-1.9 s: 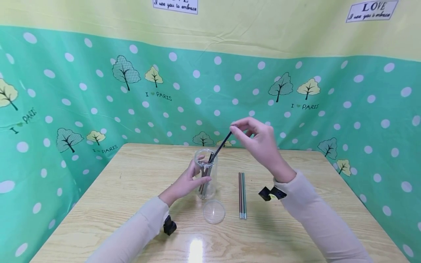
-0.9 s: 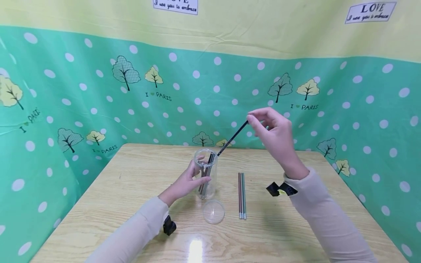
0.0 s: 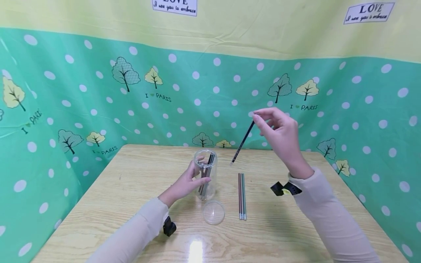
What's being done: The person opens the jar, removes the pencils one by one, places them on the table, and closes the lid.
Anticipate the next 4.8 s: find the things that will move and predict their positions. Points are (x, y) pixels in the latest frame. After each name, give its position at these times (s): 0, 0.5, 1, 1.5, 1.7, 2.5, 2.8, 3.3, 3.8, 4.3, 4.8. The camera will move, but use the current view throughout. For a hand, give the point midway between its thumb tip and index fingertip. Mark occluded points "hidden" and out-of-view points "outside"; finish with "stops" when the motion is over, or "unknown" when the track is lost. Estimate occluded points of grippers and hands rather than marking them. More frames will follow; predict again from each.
blue and black striped pencil: (243, 143) (246, 148) (246, 155) (246, 166) (247, 172) (248, 188) (249, 191) (248, 194) stops
right hand: (252, 116) (254, 119) (252, 125) (248, 136) (247, 141) (246, 158) (246, 163) (245, 169) (245, 173) stops

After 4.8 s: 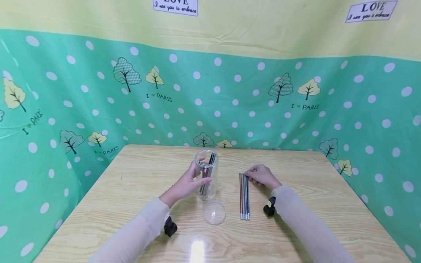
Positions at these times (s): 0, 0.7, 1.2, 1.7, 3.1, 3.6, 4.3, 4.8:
right hand: (244, 175) (244, 175) (244, 175) (244, 175) (240, 165) (235, 163) (231, 155) (225, 154)

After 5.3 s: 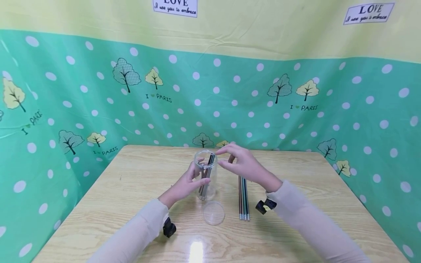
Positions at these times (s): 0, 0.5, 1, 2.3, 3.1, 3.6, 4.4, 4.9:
brown and black striped pencil: hidden hidden hidden (203, 177) (205, 174) (208, 167) (213, 161) (217, 154)
right hand: (214, 160) (205, 166) (199, 166) (200, 167) (205, 160) (210, 154) (220, 144) (228, 138)

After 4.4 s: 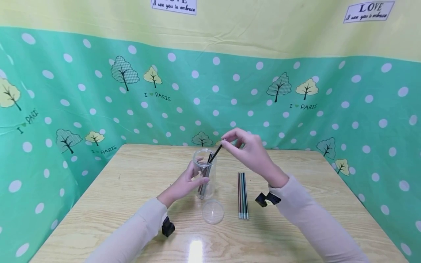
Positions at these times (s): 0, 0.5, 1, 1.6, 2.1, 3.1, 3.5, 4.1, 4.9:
brown and black striped pencil: (212, 160) (216, 153) (224, 148) (230, 143) (237, 146) (247, 153) (250, 161) (252, 172) (251, 190)
right hand: (220, 143) (227, 137) (238, 130) (248, 124) (251, 122) (255, 124) (253, 131) (251, 142) (248, 161)

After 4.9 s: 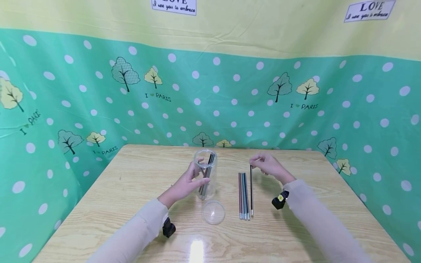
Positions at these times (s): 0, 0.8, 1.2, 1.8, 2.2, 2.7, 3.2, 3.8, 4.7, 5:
right hand: (248, 161) (247, 173) (247, 175) (246, 175) (246, 174) (245, 174) (246, 173) (245, 168) (235, 160) (231, 158)

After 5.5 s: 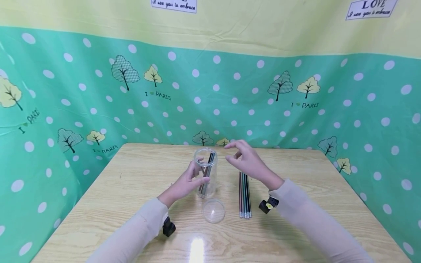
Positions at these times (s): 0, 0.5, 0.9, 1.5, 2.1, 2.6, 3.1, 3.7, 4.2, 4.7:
dark striped pencil: hidden hidden hidden hidden hidden (199, 175) (198, 175) (200, 173) (202, 168) (205, 163)
right hand: (223, 154) (215, 154) (207, 159) (197, 162) (195, 162) (194, 163) (195, 162) (199, 157) (206, 151) (211, 144)

